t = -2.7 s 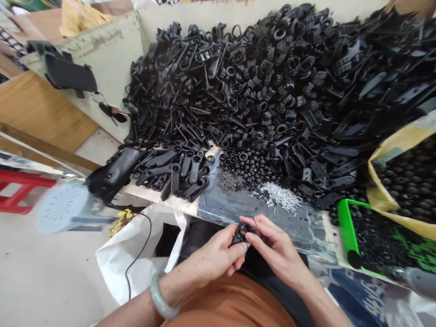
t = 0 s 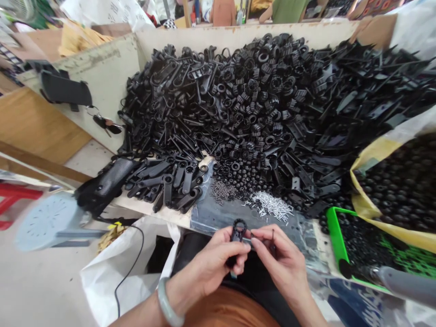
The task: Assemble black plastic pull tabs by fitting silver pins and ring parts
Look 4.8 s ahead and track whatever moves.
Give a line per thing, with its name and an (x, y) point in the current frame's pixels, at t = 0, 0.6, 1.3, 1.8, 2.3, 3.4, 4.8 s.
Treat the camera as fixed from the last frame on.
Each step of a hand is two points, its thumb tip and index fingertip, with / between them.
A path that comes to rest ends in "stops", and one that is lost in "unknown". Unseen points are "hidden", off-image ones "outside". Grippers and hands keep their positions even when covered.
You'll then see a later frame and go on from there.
black plastic tab with ring end: (236, 238) (240, 237) (233, 232) (230, 229) (231, 228) (230, 229) (218, 220)
thin metal pin tool: (267, 242) (261, 243) (242, 247) (242, 238) (241, 237) (239, 238) (288, 156)
left hand: (253, 247)/(246, 241) (245, 255)/(248, 247) (239, 234)/(241, 234) (237, 228)/(238, 232) (237, 231)/(238, 235) (238, 230)/(237, 231) (218, 205)/(229, 210)
right hand: (254, 239)/(251, 236) (248, 242)/(245, 238) (249, 246)/(235, 233) (258, 248)/(242, 230) (257, 244)/(243, 232) (256, 247)/(238, 233) (285, 162)/(286, 160)

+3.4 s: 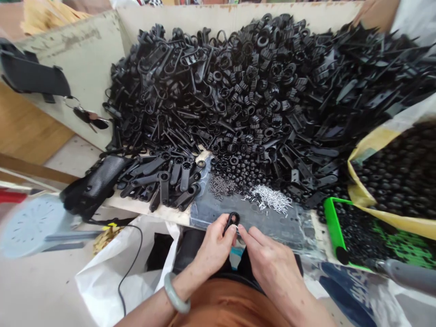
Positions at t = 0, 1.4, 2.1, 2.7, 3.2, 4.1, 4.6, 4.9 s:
black plastic tab with ring end: (230, 224) (218, 216) (220, 216) (219, 214) (218, 215) (229, 222) (234, 228) (232, 244)
flat black plastic plate: hidden hidden hidden (267, 195) (244, 217) (234, 239) hidden hidden
thin metal pin tool: (239, 233) (286, 148) (282, 148) (257, 185) (258, 197) (264, 230) (237, 189) (223, 169)
left hand: (238, 225)/(237, 226) (217, 201)/(229, 205) (219, 204)/(231, 205) (218, 205)/(227, 200) (218, 216)/(224, 202) (239, 222)/(237, 211) (243, 229)/(245, 229) (237, 256)/(248, 258)
right hand: (256, 240)/(238, 228) (283, 154)/(284, 152) (285, 155)/(282, 143) (261, 185)/(260, 185) (250, 217)/(243, 222) (237, 229)/(236, 225) (236, 228)/(235, 220) (225, 247)/(221, 236)

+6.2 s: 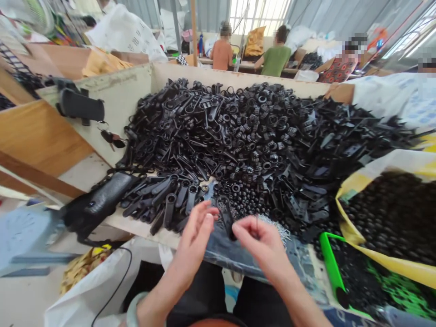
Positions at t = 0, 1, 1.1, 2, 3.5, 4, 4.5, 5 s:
black plastic tab with ring end: (227, 218) (225, 237) (226, 241) (244, 266) (245, 288) (242, 293) (250, 315) (245, 295)
black ribbed ring insert: hidden (264, 178) (270, 188) (249, 260) (248, 282) (245, 289) (254, 310) (248, 291)
thin metal pin tool: (258, 223) (267, 174) (271, 182) hidden hidden (281, 310) outside (276, 289)
left hand: (208, 211)/(211, 203) (236, 236)/(234, 224) (234, 242)/(235, 227) (250, 277)/(259, 268) (250, 294)/(255, 289) (248, 300)/(251, 293) (254, 324)/(258, 315) (249, 304)/(255, 288)
right hand: (232, 222)/(234, 234) (265, 178)/(264, 175) (271, 188)/(265, 187) (263, 262)/(251, 255) (262, 292)/(253, 290) (257, 301)/(252, 302) (264, 324)/(262, 305) (257, 295)/(252, 283)

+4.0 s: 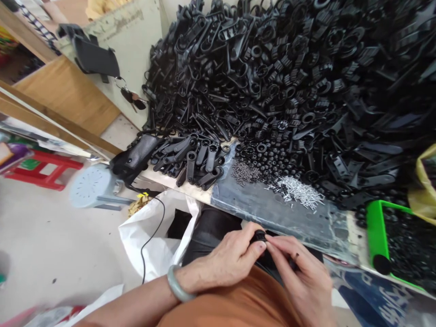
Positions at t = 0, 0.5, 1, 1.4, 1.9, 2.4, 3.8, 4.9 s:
black plastic tab with ring end: (257, 238) (263, 255) (260, 240) (248, 219) (254, 226) (250, 225) (249, 225) (240, 183)
black ribbed ring insert: (260, 235) (267, 252) (263, 238) (254, 215) (259, 222) (256, 219) (253, 218) (243, 180)
thin metal pin tool: (296, 256) (302, 272) (294, 240) (279, 212) (284, 238) (282, 215) (277, 227) (283, 192)
left hand: (262, 244)/(266, 240) (265, 261)/(271, 256) (262, 246)/(270, 237) (253, 226)/(253, 220) (255, 228)/(249, 242) (267, 238)/(263, 232) (260, 236)/(257, 236) (239, 186)/(237, 187)
right hand: (271, 246)/(266, 245) (276, 263)/(276, 249) (272, 242)/(268, 233) (259, 215)/(254, 214) (265, 228)/(256, 215) (264, 221)/(254, 208) (256, 223)/(246, 210) (273, 192)/(269, 195)

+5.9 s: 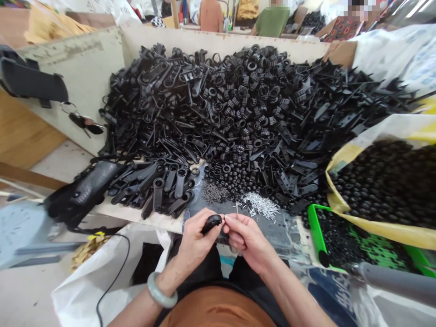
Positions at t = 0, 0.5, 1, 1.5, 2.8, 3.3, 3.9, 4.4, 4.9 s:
black plastic tab with ring end: (211, 223) (209, 218) (213, 227) (212, 232) (219, 237) (224, 241) (224, 236) (219, 229) (218, 227)
black ribbed ring insert: (216, 220) (212, 210) (214, 214) (212, 218) (219, 224) (225, 228) (228, 225) (223, 223) (221, 221)
thin metal pin tool: (237, 212) (255, 212) (257, 213) (246, 218) (249, 232) (251, 238) (250, 243) (228, 242) (230, 239)
left hand: (222, 221)/(223, 230) (225, 216)/(218, 227) (230, 220)/(226, 226) (228, 223)/(224, 228) (234, 231)/(232, 239) (232, 254)/(229, 238) (234, 246)/(230, 239) (228, 227)/(226, 230) (224, 226)/(225, 226)
right hand: (224, 217)/(224, 229) (252, 210)/(249, 213) (243, 216)/(240, 219) (232, 223)/(229, 223) (235, 237)/(232, 231) (236, 235)/(234, 232) (232, 237)/(228, 240) (231, 243)/(221, 230) (242, 242)/(224, 231)

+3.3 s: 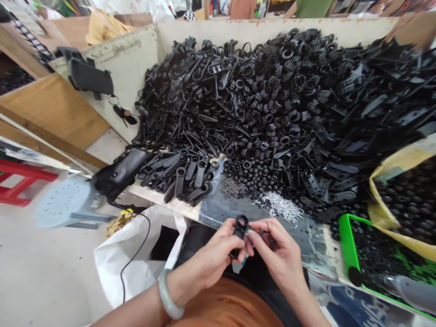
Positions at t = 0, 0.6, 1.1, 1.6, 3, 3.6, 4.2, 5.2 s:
black plastic tab with ring end: (239, 233) (240, 229) (235, 222) (234, 220) (221, 215) (234, 213) (239, 216) (238, 214)
black ribbed ring insert: (241, 222) (244, 219) (239, 216) (237, 215) (227, 209) (238, 200) (237, 203) (241, 206)
flat black plastic plate: hidden hidden hidden hidden hidden hidden (253, 230) (236, 220)
thin metal pin tool: (268, 236) (266, 241) (243, 235) (245, 233) hidden hidden hidden hidden
left hand: (246, 247)/(245, 232) (250, 241)/(246, 233) (245, 221)/(242, 224) (241, 219)/(241, 221) (229, 215)/(226, 212) (240, 210)/(236, 203) (241, 213)/(237, 204) (240, 212)/(241, 206)
right hand: (252, 230)/(250, 227) (248, 232)/(243, 233) (247, 237)/(237, 223) (257, 238)/(240, 224) (295, 217)/(291, 204) (313, 165)/(305, 168) (248, 227)/(248, 224) (255, 232)/(249, 221)

